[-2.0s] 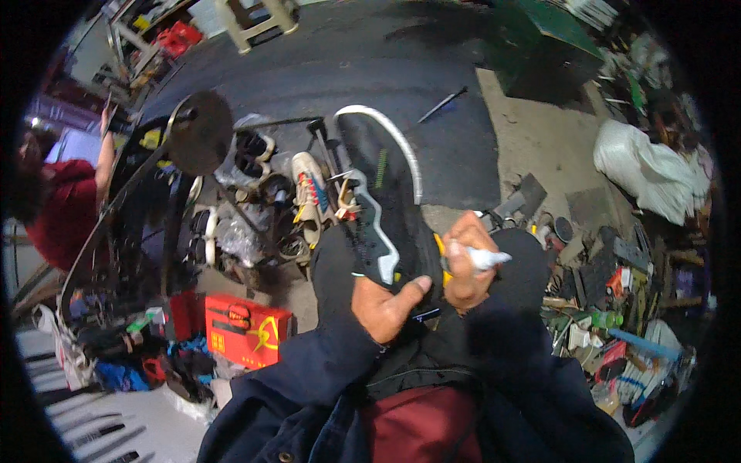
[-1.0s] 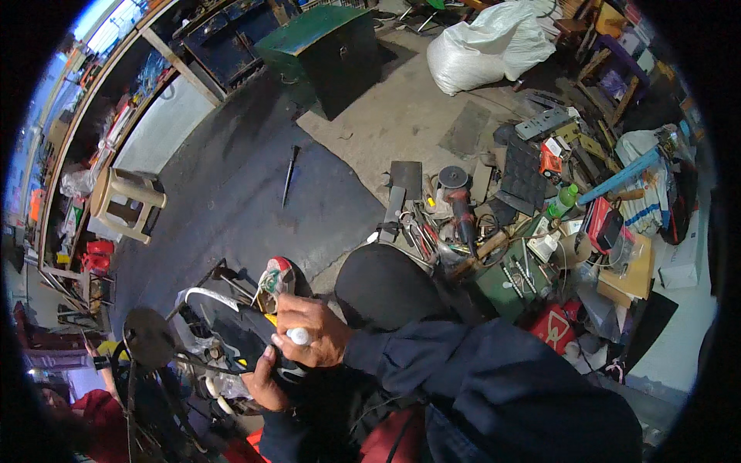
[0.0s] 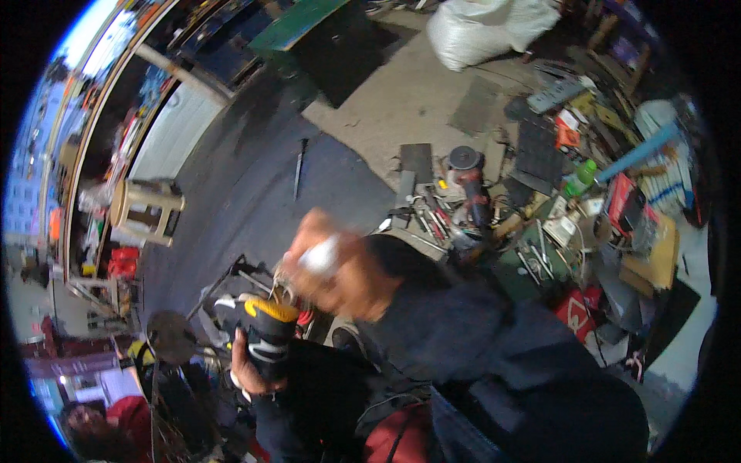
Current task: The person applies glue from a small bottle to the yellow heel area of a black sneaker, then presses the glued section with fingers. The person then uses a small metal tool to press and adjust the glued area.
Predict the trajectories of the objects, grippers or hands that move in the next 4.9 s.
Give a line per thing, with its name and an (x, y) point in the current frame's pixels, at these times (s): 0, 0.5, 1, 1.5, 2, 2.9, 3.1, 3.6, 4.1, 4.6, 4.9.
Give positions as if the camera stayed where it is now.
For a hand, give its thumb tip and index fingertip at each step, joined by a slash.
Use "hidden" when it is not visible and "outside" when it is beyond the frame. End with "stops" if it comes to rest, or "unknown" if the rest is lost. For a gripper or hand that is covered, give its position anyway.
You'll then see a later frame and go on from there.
black sneaker with yellow heel: (262, 329) (273, 304) (274, 293) (277, 287) (307, 352) (331, 339) (328, 340) (340, 327) stops
small white glue bottle: (320, 257) (382, 209) (375, 197) (362, 195) stops
left hand: (235, 331)/(250, 313) (258, 323)/(266, 302) (268, 306)/(277, 301) (268, 310)/(275, 282) (263, 389)/(285, 383) (317, 336)/(312, 288) (310, 332)/(315, 289) (336, 306)/(318, 275) (334, 304)/(325, 275) stops
right hand: (287, 268)/(306, 257) (378, 213)/(382, 205) (381, 206)/(381, 190) (332, 281)/(294, 225) (331, 344)/(301, 273) (331, 307)/(327, 285) (327, 311)/(324, 290) (337, 286)/(331, 272) (335, 279)/(335, 272) (331, 281)/(332, 275) (329, 279)/(335, 271)

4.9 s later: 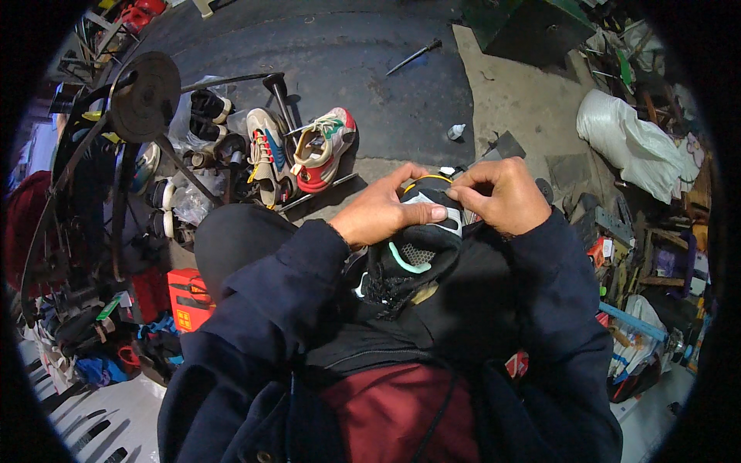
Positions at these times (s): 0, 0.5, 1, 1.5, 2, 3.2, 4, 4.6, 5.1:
black sneaker with yellow heel: (415, 241) (410, 239) (406, 238) (402, 238) (406, 241) (390, 204) (396, 208) (396, 215) (392, 232)
small metal scissors: hidden hidden hidden hidden hidden hidden hidden (485, 230) (613, 142)
left hand: (447, 215)/(436, 183) (440, 208)/(431, 181) (434, 205)/(428, 182) (428, 202)/(424, 181) (427, 207)/(425, 179) (399, 188)/(375, 176) (404, 188)/(381, 175) (406, 199)/(393, 174) (400, 181)/(401, 142)
right hand: (455, 192)/(458, 188) (452, 189)/(454, 185) (444, 186)/(450, 186) (446, 187)/(448, 186) (468, 169)/(463, 170) (471, 215)/(473, 212) (463, 226)/(468, 231) (489, 225)/(483, 214) (644, 212)/(609, 142)

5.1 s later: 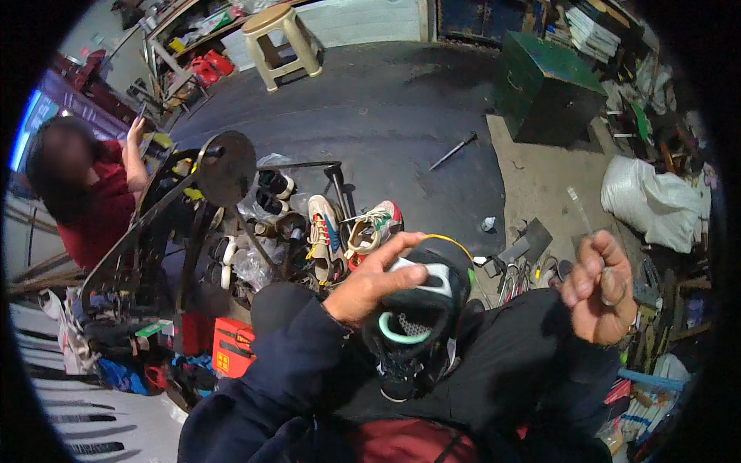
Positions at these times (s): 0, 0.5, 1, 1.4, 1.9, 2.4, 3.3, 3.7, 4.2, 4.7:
black sneaker with yellow heel: (417, 310) (410, 332) (409, 319) (410, 318) (411, 318) (409, 320) stops
small metal scissors: (587, 229) (492, 295) (475, 271) (463, 272) (460, 267) (478, 280) (470, 297) (472, 303) (463, 300) (464, 305)
left hand: (423, 275)/(430, 243) (422, 301)/(423, 277) (421, 290)/(424, 273) (421, 288)/(425, 273) (424, 288)/(425, 273) (422, 289)/(425, 274) stops
right hand: (614, 280)/(587, 229) (515, 278)/(468, 298) (509, 239)/(466, 263) (483, 255)/(448, 270) (472, 248)/(444, 259) (451, 283)/(451, 278) (442, 289)/(445, 284) (446, 292)/(450, 288) (438, 290)/(443, 285) (443, 290)/(444, 290)

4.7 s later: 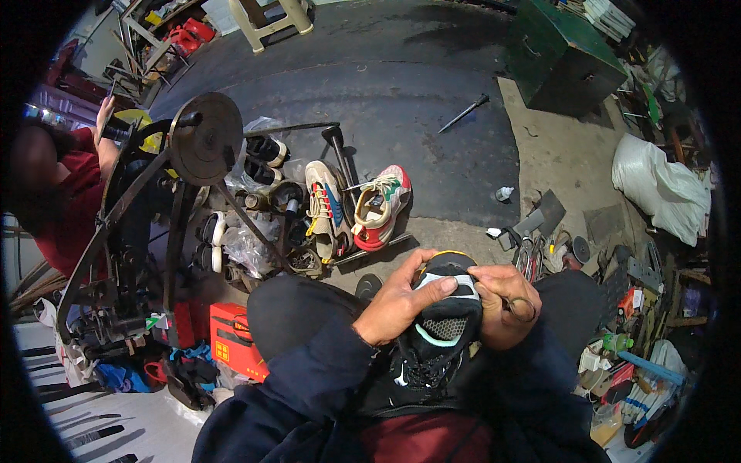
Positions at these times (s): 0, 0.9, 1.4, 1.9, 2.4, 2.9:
small metal scissors: (505, 300) (505, 270) (507, 302) (506, 299) (500, 298) (502, 304)

